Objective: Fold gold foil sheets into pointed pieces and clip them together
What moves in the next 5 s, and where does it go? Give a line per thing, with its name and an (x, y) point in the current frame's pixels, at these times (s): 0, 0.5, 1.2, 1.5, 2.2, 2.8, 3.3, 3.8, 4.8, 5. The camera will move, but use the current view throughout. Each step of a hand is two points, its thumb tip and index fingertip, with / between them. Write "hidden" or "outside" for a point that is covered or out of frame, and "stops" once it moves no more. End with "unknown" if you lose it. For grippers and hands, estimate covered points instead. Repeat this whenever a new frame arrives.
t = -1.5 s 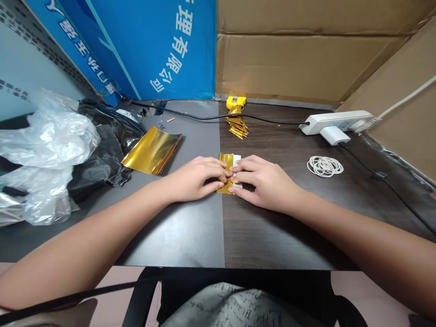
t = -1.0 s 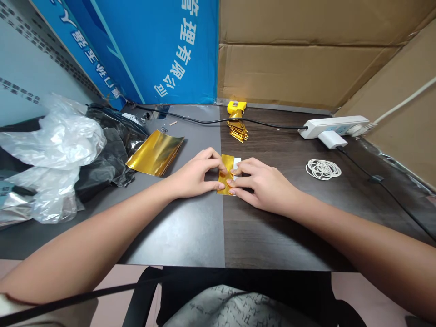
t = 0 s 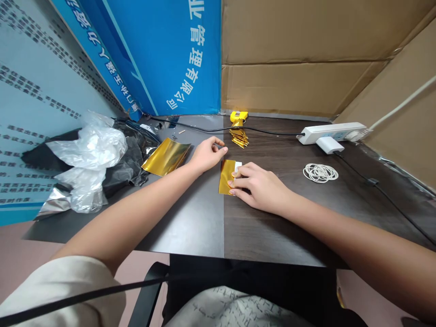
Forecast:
gold foil sheet with white backing: (230, 178) (230, 178) (230, 180) (234, 180) (233, 186) (235, 188) (234, 193) (234, 198) stops
left hand: (225, 151)/(222, 148) (221, 187)/(220, 163) (228, 191)/(232, 175) (224, 188)/(231, 177) (225, 191)/(230, 181) (223, 187)/(218, 181) (220, 188)/(215, 186) (222, 189)/(218, 187) (221, 193)/(226, 193) (220, 195)/(227, 193)
right hand: (232, 190)/(230, 188) (232, 190)/(231, 188) (237, 191)/(235, 191) (239, 190)/(234, 187) (238, 201)/(234, 196) (233, 188)/(235, 188) (231, 191)/(237, 192) (233, 195)/(240, 197) (234, 196)/(233, 196) (236, 196)/(234, 195)

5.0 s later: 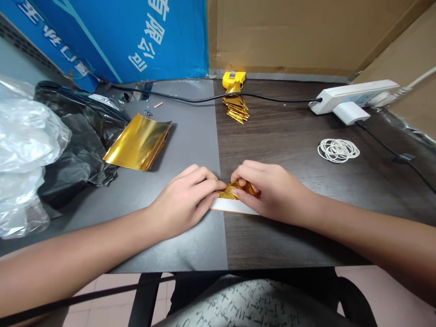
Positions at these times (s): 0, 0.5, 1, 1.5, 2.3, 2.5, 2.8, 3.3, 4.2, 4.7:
left hand: (217, 191)/(226, 188) (216, 193)/(221, 184) (216, 193)/(224, 188) (216, 195)/(227, 191) (219, 200)/(224, 193) (218, 198)/(223, 195) (218, 198)/(221, 196) (218, 198)/(218, 199) stops
right hand: (237, 190)/(235, 187) (235, 188)/(230, 186) (234, 183)/(233, 186) (236, 185)/(228, 188) (238, 188)/(229, 191) (234, 189)/(230, 192) (234, 192)/(231, 192) (233, 191)/(232, 192) (232, 192)/(226, 191) (233, 193)/(227, 193)

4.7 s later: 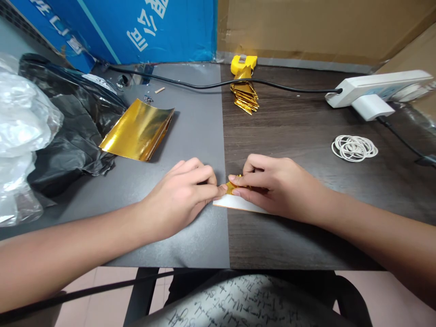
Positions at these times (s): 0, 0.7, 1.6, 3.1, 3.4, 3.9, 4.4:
left hand: (222, 192)/(220, 197) (219, 192)/(223, 195) (220, 198)/(227, 193) (214, 206)/(209, 207) (219, 212)/(224, 196) (218, 205)/(219, 197) (216, 203)/(219, 199)
right hand: (238, 189)/(231, 188) (241, 179)/(233, 180) (244, 169)/(241, 173) (236, 193)/(238, 199) (238, 192)/(238, 198) (250, 209)/(250, 214) (247, 195)/(233, 194)

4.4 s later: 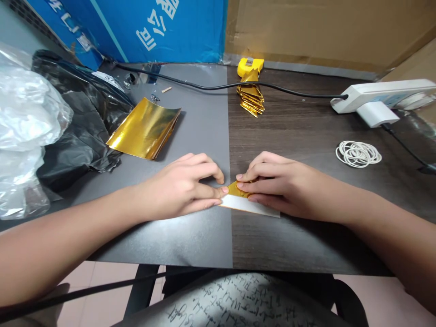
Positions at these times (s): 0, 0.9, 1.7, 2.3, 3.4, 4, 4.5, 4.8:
gold foil sheet with white backing: (247, 197) (246, 198) (250, 196) (248, 201) (236, 211) (232, 214) (227, 215) (221, 216)
left hand: (220, 203)/(223, 199) (220, 203)/(222, 200) (221, 205)/(221, 201) (218, 197)/(225, 185) (246, 280)/(249, 253) (224, 245)/(215, 243) (218, 216)/(208, 220) (220, 246)/(207, 228)
right hand: (252, 197)/(237, 195) (252, 202)/(241, 200) (261, 178)/(246, 169) (251, 203)/(231, 194) (249, 211)/(240, 207) (238, 212)/(253, 211) (224, 235)/(227, 225) (222, 233)/(230, 230)

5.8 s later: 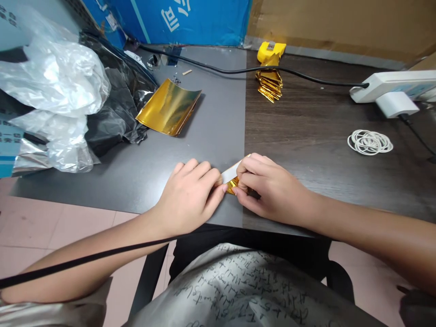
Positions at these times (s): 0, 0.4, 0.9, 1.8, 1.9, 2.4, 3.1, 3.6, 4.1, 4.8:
left hand: (224, 185)/(214, 190) (223, 184)/(213, 190) (223, 183)/(215, 190) (222, 183)/(214, 189) (221, 184)/(212, 188) (229, 208)/(227, 187) (228, 204)/(226, 191) (228, 204)/(226, 192) (217, 202)/(222, 193) (221, 203)/(223, 191)
right hand: (237, 186)/(249, 196) (236, 184)/(245, 193) (236, 183)/(246, 194) (235, 187)/(242, 194) (236, 186)/(243, 194) (235, 186)/(241, 192) (254, 196)/(241, 203) (254, 197)/(228, 190) (255, 201)/(231, 193) (256, 199)/(229, 195)

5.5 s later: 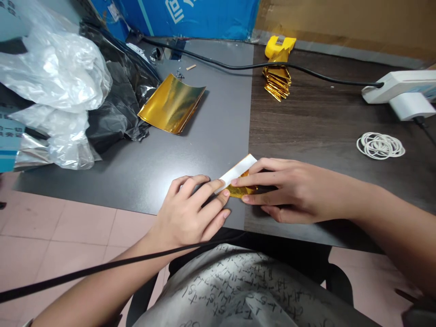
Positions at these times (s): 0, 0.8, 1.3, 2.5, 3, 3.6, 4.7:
gold foil sheet with white backing: (236, 182) (224, 193) (221, 193) (225, 186) stops
left hand: (224, 207)/(226, 196) (226, 226)/(228, 228) (229, 218)/(226, 218) (224, 205)/(221, 209) stops
right hand: (261, 208)/(242, 205) (243, 214)/(240, 206) (239, 213)/(233, 212) (253, 221)/(233, 217) (253, 222)/(235, 218) (251, 222)/(232, 219) (249, 225)/(231, 220)

